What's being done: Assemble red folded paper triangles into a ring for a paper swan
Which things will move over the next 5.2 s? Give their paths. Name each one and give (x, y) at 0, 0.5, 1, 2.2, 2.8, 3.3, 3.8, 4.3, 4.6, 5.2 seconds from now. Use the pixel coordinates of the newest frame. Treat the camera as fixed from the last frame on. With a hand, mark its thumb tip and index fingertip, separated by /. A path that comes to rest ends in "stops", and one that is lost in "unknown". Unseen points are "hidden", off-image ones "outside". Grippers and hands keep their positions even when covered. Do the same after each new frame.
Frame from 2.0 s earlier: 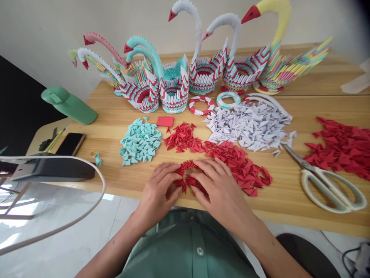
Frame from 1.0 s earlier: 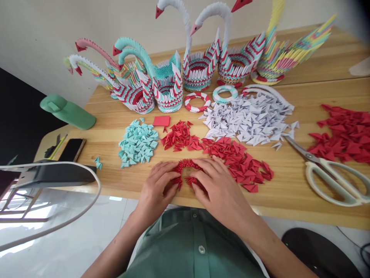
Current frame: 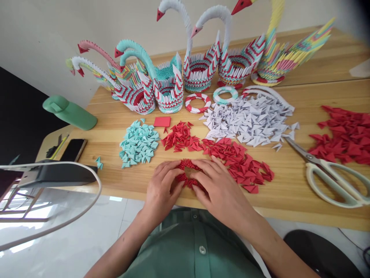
red paper triangle ring: (187, 174) (190, 175) (189, 175) (189, 175) (189, 175) (191, 176) (195, 178) (194, 177) stops
left hand: (181, 178)/(185, 174) (183, 179)/(184, 178) (182, 179)/(184, 178) (184, 182)/(186, 182) (187, 183)/(186, 183) (186, 183)/(185, 182) (181, 181)/(185, 173) (182, 180)/(187, 177) (184, 181)/(190, 178) (190, 185)/(192, 179)
right hand: (197, 181)/(191, 179) (192, 185)/(187, 167) (192, 187)/(194, 180) (191, 186)/(193, 182) (189, 188)/(190, 173) (189, 190)/(190, 172) (209, 193)/(206, 180) (202, 189)/(200, 186) (201, 186)/(200, 183) (202, 186)/(199, 184)

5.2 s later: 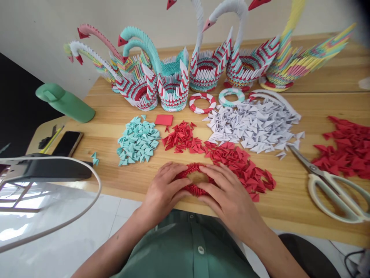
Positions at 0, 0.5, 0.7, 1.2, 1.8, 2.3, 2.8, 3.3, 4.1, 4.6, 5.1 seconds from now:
red folded paper triangle: hidden hidden hidden hidden (254, 198) (254, 197) (262, 193) (223, 178) (214, 168) (220, 173) hidden
right hand: (202, 191)/(198, 188) (200, 191)/(198, 183) (200, 191)/(198, 181) (241, 190)/(237, 179) (255, 202)/(258, 194) (260, 201)/(256, 195) (276, 205)/(267, 199) (232, 188)/(222, 182) (223, 167)/(215, 166) (232, 175)/(220, 171) (215, 187)/(209, 173)

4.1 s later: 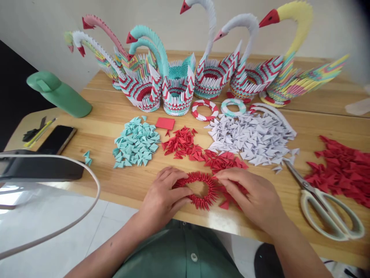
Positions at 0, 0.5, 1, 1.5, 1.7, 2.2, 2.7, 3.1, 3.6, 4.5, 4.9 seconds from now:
red folded paper triangle: (214, 178) (221, 185) hidden hidden hidden hidden hidden (198, 186) (194, 187) hidden hidden
right hand: (225, 179)/(215, 177) (233, 188)/(221, 182) (215, 198)/(209, 184) (212, 200)/(206, 186) (211, 202)/(206, 188) (216, 195)/(208, 184) (209, 187)/(201, 192) (206, 183)/(198, 186) (205, 182)/(198, 189) (197, 183)/(196, 192) (197, 186)/(191, 189)

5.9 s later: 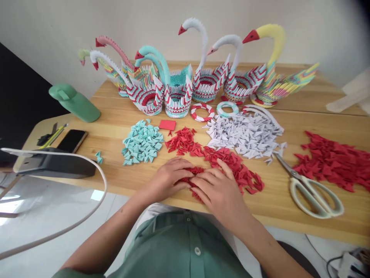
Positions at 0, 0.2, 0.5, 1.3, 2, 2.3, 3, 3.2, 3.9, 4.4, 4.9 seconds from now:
left hand: (193, 183)/(196, 179) (186, 182)/(194, 176) (184, 181)/(188, 178) (184, 180)/(188, 178) (186, 179)/(189, 177) (187, 179)/(189, 178) (181, 182)/(186, 178) (180, 180)/(186, 173) (196, 199)/(200, 166) (197, 174)/(204, 164) (202, 167)/(203, 169)
right hand: (195, 183)/(191, 182) (196, 182)/(191, 181) (198, 182)/(191, 180) (197, 182)/(192, 183) (197, 183)/(192, 181) (197, 183)/(190, 176) (222, 182)/(216, 175) (232, 186)/(228, 175) (200, 194)/(211, 164) (213, 181)/(211, 164) (210, 174)/(206, 163)

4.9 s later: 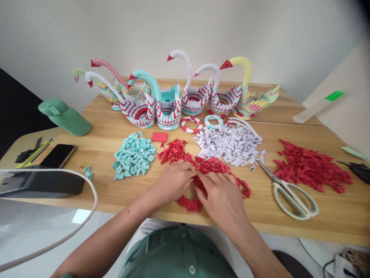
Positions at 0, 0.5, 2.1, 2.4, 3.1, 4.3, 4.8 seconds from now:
right hand: (200, 183)/(197, 173) (200, 180)/(195, 173) (220, 206)/(216, 194) (216, 199)/(207, 193) (188, 192)/(186, 190) (188, 195)/(183, 192) (199, 189)/(192, 190)

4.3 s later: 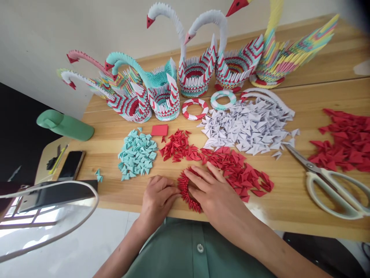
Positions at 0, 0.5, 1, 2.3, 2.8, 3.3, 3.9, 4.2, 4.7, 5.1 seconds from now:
left hand: (179, 190)/(180, 193) (179, 193)/(180, 194) (180, 193)/(182, 195) (178, 192)/(181, 193) (190, 207)/(181, 201) (200, 211)/(183, 184) (189, 198)/(184, 174) (186, 201)/(181, 172) (173, 182)/(178, 179) (173, 181)/(178, 181)
right hand: (195, 193)/(189, 190) (205, 188)/(198, 189) (197, 193)/(191, 191) (201, 184)/(193, 184) (187, 183)/(183, 184) (232, 196)/(223, 196) (229, 196)/(220, 195) (211, 188)/(205, 187) (188, 179)/(185, 182) (186, 178)/(185, 182)

